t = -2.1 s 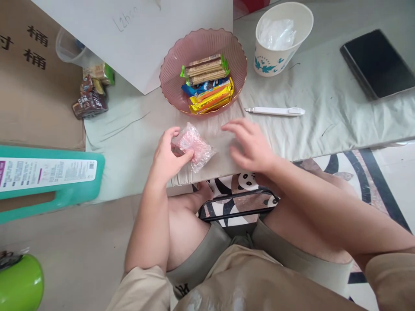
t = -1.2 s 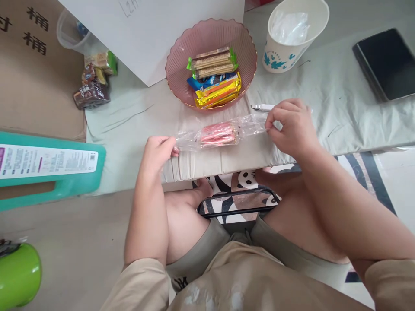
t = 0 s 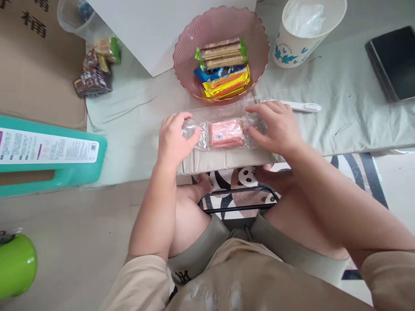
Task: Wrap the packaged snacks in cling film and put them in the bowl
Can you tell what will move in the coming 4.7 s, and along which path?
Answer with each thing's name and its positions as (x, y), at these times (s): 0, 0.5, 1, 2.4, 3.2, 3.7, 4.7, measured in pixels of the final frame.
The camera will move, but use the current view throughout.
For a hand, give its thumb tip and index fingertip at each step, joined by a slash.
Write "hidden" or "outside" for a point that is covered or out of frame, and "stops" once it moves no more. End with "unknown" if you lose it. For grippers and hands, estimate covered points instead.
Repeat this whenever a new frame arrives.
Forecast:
pink snack packet: (226, 133) (226, 129) (227, 131) (246, 56) (221, 69) stops
clear cling film sheet: (222, 132) (225, 133) (227, 150) (229, 140) (226, 145) (226, 143) (219, 141)
left hand: (194, 130)/(192, 122) (187, 133)/(184, 136) unknown
right hand: (251, 127)/(247, 118) (265, 138)/(263, 139) (250, 139)/(247, 141) (263, 45)/(248, 54) (261, 118)/(256, 117) (267, 114)/(259, 117) (263, 113)/(261, 112)

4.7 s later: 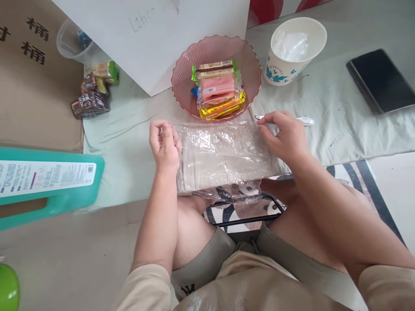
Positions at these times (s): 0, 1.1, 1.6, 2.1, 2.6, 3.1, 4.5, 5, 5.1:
clear cling film sheet: (220, 157) (225, 140) (224, 142) (226, 155) (221, 160) (232, 173) (234, 156) stops
left hand: (164, 117)/(168, 130) (143, 115)/(155, 126) (148, 121)/(156, 126) (169, 124)/(160, 131) (171, 134)/(160, 138) (183, 174)/(178, 164) (175, 126)/(168, 124) (193, 143)/(180, 137) (194, 143)/(183, 136)
right hand: (261, 128)/(259, 127) (271, 114)/(265, 119) (281, 109)/(278, 117) (268, 124)/(267, 126) (267, 149)/(272, 154) (272, 176)/(268, 181) (275, 168)/(280, 125) (271, 129)/(273, 124) (270, 128)/(272, 126)

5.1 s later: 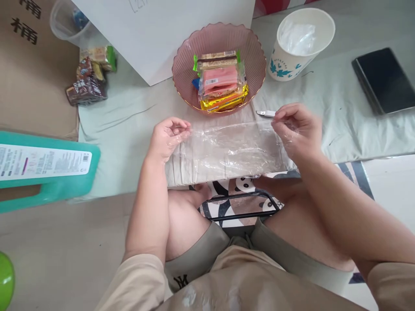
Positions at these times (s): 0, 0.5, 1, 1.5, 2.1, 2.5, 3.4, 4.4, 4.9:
clear cling film sheet: (232, 149) (227, 150) (227, 150) (223, 149) (221, 157) (215, 160) (232, 163) (241, 152) (232, 141)
left hand: (193, 135)/(182, 128) (182, 127)/(171, 127) (180, 126)/(167, 131) (176, 123)/(165, 126) (168, 126)/(159, 113) (179, 130)/(171, 118) (170, 120)/(164, 114) (227, 141)/(221, 133) (187, 114)/(194, 108)
right hand: (270, 124)/(272, 121) (268, 127)/(268, 121) (269, 128)/(271, 122) (260, 151)/(259, 149) (260, 174)/(259, 173) (258, 189)/(252, 176) (233, 159)/(231, 163) (255, 161)/(244, 162) (248, 142)/(243, 136)

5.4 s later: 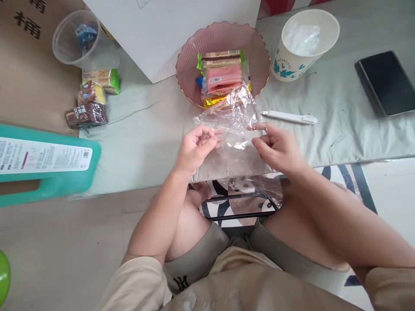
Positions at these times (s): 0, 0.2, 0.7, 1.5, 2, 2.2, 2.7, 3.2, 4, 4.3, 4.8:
clear cling film sheet: (233, 136) (231, 140) (223, 140) (231, 137) (239, 157) (234, 153) (235, 146) (235, 136) (242, 134) (236, 132) (235, 129)
left hand: (222, 138)/(210, 139) (212, 129)/(201, 133) (205, 129)/(190, 103) (225, 144)/(224, 130) (223, 134)/(213, 126) (217, 129)/(206, 122) (213, 132)/(204, 133) (207, 124)/(205, 115) (213, 128)/(218, 125) (223, 138)/(215, 133) (223, 136)/(216, 129)
right hand: (250, 140)/(245, 132) (250, 140)/(245, 133) (239, 150)/(244, 146) (248, 128)/(255, 135) (249, 134)/(256, 138) (251, 131)/(257, 138) (255, 122)/(254, 108) (252, 134)/(258, 131) (260, 121)/(267, 122) (254, 132)/(256, 121) (245, 141)/(252, 138)

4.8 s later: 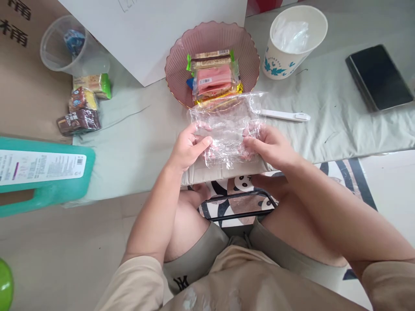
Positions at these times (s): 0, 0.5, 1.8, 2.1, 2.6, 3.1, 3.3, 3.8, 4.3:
clear cling film sheet: (227, 130) (230, 147) (225, 149) (229, 146) (232, 152) (229, 151) (231, 151) (228, 156) (230, 158)
left hand: (216, 138)/(209, 131) (207, 138)/(199, 142) (183, 121)/(181, 121) (229, 153)/(230, 137) (221, 153)/(229, 155) (218, 159)/(225, 144) (216, 160)/(226, 145) (220, 132)/(219, 132) (222, 136)/(226, 137)
right hand: (237, 142)/(244, 139) (250, 133)/(251, 136) (235, 157)/(244, 159) (238, 146)/(241, 148) (239, 148)/(231, 146) (237, 158)/(232, 157) (238, 158)/(237, 160) (236, 162)/(238, 166) (237, 166)/(238, 167)

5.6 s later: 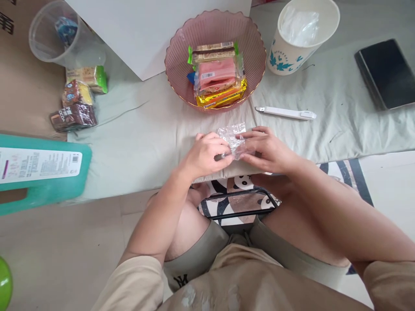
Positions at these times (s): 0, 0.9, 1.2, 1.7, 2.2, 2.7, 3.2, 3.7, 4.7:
clear cling film sheet: (232, 141) (232, 139) (230, 142) (234, 142) (238, 141) (237, 150) (238, 145) (239, 132) hidden
left hand: (230, 156)/(227, 159) (219, 141)/(221, 133) (216, 142)/(220, 129) (224, 147)/(222, 124) (234, 145)/(233, 142) (233, 153)/(227, 154) (236, 129)/(228, 143) (241, 132)/(226, 136) unknown
right hand: (239, 157)/(238, 157) (242, 142)/(239, 122) (242, 142)/(235, 127) (240, 144)/(239, 128) (245, 139)/(242, 134) (244, 138)/(242, 127) (242, 134)/(241, 133) (281, 98)/(270, 103) (373, 22)/(349, 49)

